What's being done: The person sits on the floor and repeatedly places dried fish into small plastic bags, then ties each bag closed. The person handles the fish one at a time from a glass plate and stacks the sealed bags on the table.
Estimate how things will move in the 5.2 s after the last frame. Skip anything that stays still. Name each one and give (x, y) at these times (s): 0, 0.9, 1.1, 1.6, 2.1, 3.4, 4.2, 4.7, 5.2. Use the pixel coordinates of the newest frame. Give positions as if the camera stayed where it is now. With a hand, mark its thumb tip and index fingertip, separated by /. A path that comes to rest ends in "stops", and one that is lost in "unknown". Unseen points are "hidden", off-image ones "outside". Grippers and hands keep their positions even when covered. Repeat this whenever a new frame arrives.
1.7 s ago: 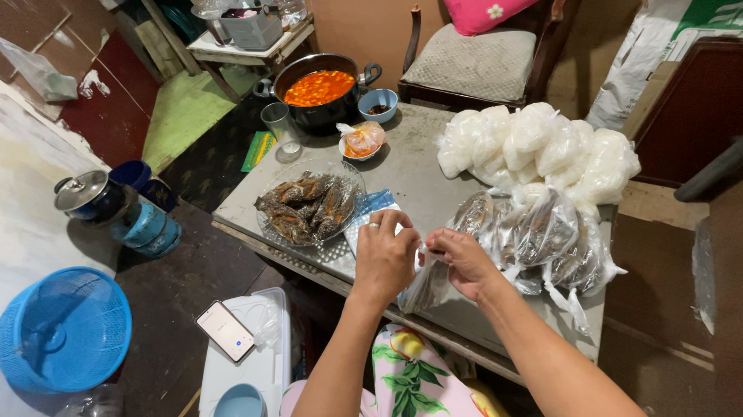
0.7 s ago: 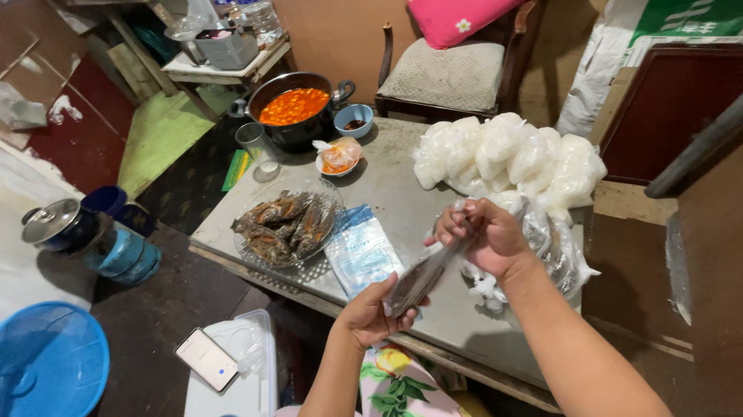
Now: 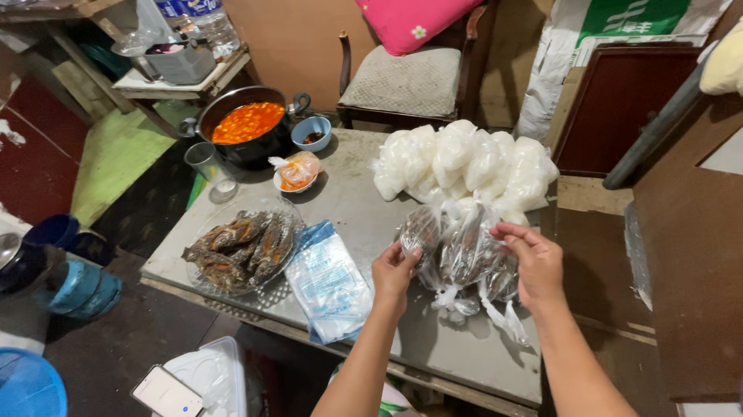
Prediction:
clear plastic bag: hidden hidden hidden hidden (339, 306) (280, 347) (245, 370) (272, 385) (269, 385)
blue and white pack of plastic bags: (327, 281) (327, 281) (305, 282) (306, 281) (307, 280) (317, 272) (277, 299) stops
left hand: (419, 251)/(412, 240) (334, 324)/(336, 315) (348, 334)/(349, 321) (345, 313)/(346, 314) (332, 310)/(330, 307) (225, 339)/(239, 326) (217, 330)/(232, 323) (251, 380)/(197, 333) (265, 372)/(260, 367)
right hand: (509, 239)/(499, 227) (373, 322)/(367, 304) (363, 323)/(354, 292) (366, 306)/(360, 285) (350, 316)/(353, 282) (346, 306)/(344, 302) (278, 364)/(269, 323) (281, 363)/(282, 362) (278, 381)/(273, 374)

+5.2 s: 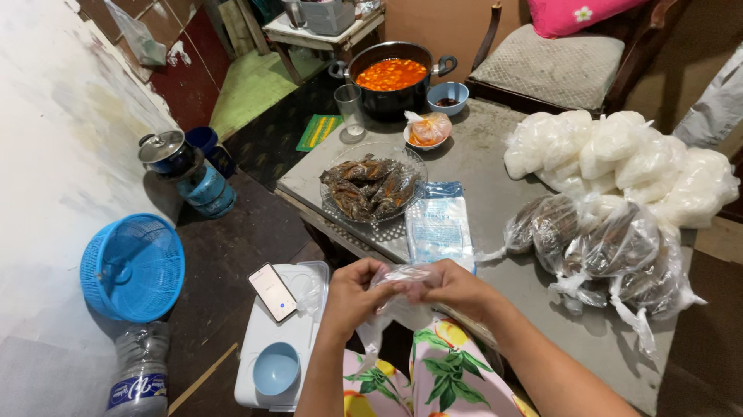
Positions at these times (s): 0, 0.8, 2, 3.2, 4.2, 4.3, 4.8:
clear plastic bag: (397, 299) (404, 293) (407, 299) (406, 286) (359, 285) (346, 284) (333, 295)
left hand: (398, 287)/(391, 282) (379, 283)/(384, 279) (395, 292)/(395, 282) (355, 282)/(339, 275) (336, 262)/(351, 258) (332, 268)/(342, 249) (351, 267)/(328, 253)
right hand: (407, 297)/(400, 292) (414, 252)/(415, 260) (407, 253)/(410, 255) (442, 239)/(439, 245) (371, 320)/(377, 308) (368, 333)/(368, 330) (355, 347)/(351, 338)

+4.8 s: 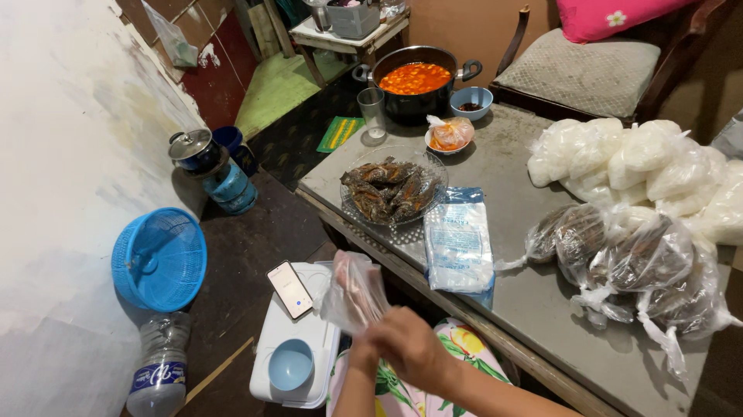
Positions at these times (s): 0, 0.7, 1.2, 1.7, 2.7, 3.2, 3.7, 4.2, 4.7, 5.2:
clear plastic bag: (353, 294) (341, 279) (328, 214) (330, 198) (358, 195) (364, 195) (354, 192) (390, 252) (411, 268) (432, 223)
dried fish: hidden hidden hidden hidden hidden (374, 160) (397, 137) (411, 150) (484, 255) (412, 236)
left hand: (371, 267)/(349, 252) (306, 236)/(318, 215) (357, 166)/(346, 166) (367, 166)/(355, 168) (383, 168)/(374, 167) (387, 166)/(379, 167) (374, 155)/(375, 163) (398, 175)/(410, 176) (446, 259)/(452, 250) (382, 259)/(388, 250)
right hand: (374, 346)/(371, 338) (382, 348)/(373, 341) (409, 289)/(403, 282) (425, 282)/(421, 275) (425, 287)/(422, 281) (425, 288)/(420, 281) (423, 269)/(416, 264) (411, 246)/(384, 255) (435, 217)/(431, 219) (483, 163)/(474, 170)

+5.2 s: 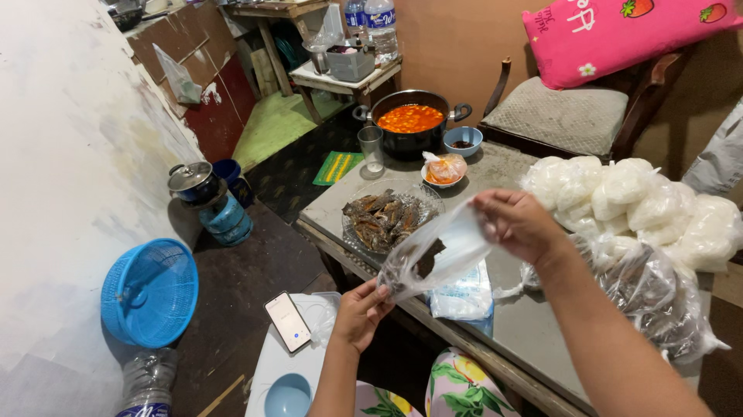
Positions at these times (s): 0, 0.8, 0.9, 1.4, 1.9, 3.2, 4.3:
clear plastic bag: (432, 253) (433, 247) (429, 256) (401, 270) (396, 297) (398, 289) (409, 341)
dried fish: (413, 265) (432, 295) (430, 302) (438, 296) (446, 313) (436, 322) hidden
left hand: (383, 289)/(388, 280) (435, 298)/(405, 268) (426, 287)/(409, 271) (384, 276)/(353, 246) (369, 274)/(348, 232) (426, 289)/(424, 269) (399, 283)/(408, 302)
right hand: (479, 197)/(471, 203) (431, 277)/(424, 272) (433, 276)/(425, 273) (434, 280)/(426, 268) (441, 301)/(430, 288) (435, 304)/(426, 296) (415, 341)/(410, 334)

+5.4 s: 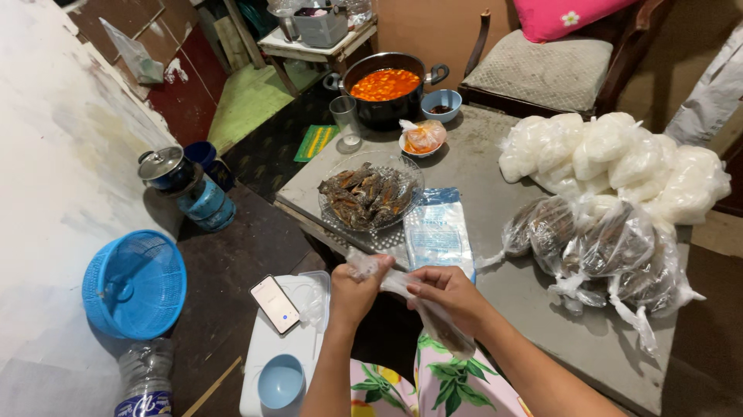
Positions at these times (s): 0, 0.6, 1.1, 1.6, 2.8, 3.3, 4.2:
clear plastic bag: (416, 299) (450, 304) (446, 304) (449, 302) (452, 307) (452, 306) (443, 311)
dried fish: (446, 329) (467, 321) (461, 319) (465, 319) (464, 321) (458, 317) (445, 323)
left hand: (386, 262)/(388, 262) (412, 291)/(425, 245) (407, 278)/(424, 272) (418, 294)/(418, 269) (417, 290)/(414, 263) (393, 274)/(398, 263) (407, 275)/(404, 272)
right hand: (412, 288)/(404, 287) (427, 280)/(430, 285) (432, 286)/(432, 280) (431, 282)/(429, 279) (434, 285)/(432, 283) (436, 282)/(432, 282) (437, 269)/(434, 270)

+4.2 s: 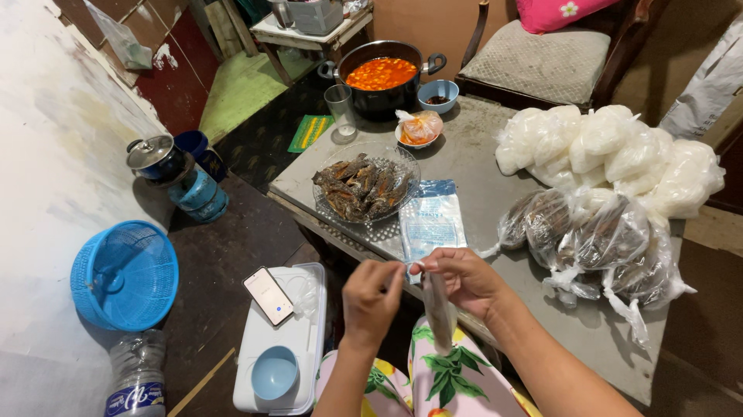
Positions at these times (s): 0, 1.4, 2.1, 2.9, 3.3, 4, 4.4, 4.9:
clear plastic bag: (438, 306) (474, 291) (485, 297) (472, 283) (475, 279) (478, 280) (485, 285) (477, 275)
dried fish: (439, 317) (476, 303) (488, 308) (474, 290) (477, 286) (478, 288) (486, 294) (477, 284)
left hand: (402, 270)/(399, 266) (452, 258)/(450, 256) (460, 262)/(454, 258) (454, 251)/(449, 249) (459, 250)/(456, 245) (470, 246)/(473, 237) (465, 232)/(462, 230) (466, 231)/(462, 220)
right hand: (432, 264)/(429, 264) (462, 253)/(460, 250) (465, 258)/(460, 258) (460, 257)/(454, 256) (466, 249)/(460, 249) (474, 238)/(464, 243) (474, 240)/(466, 245) (483, 233)/(473, 239)

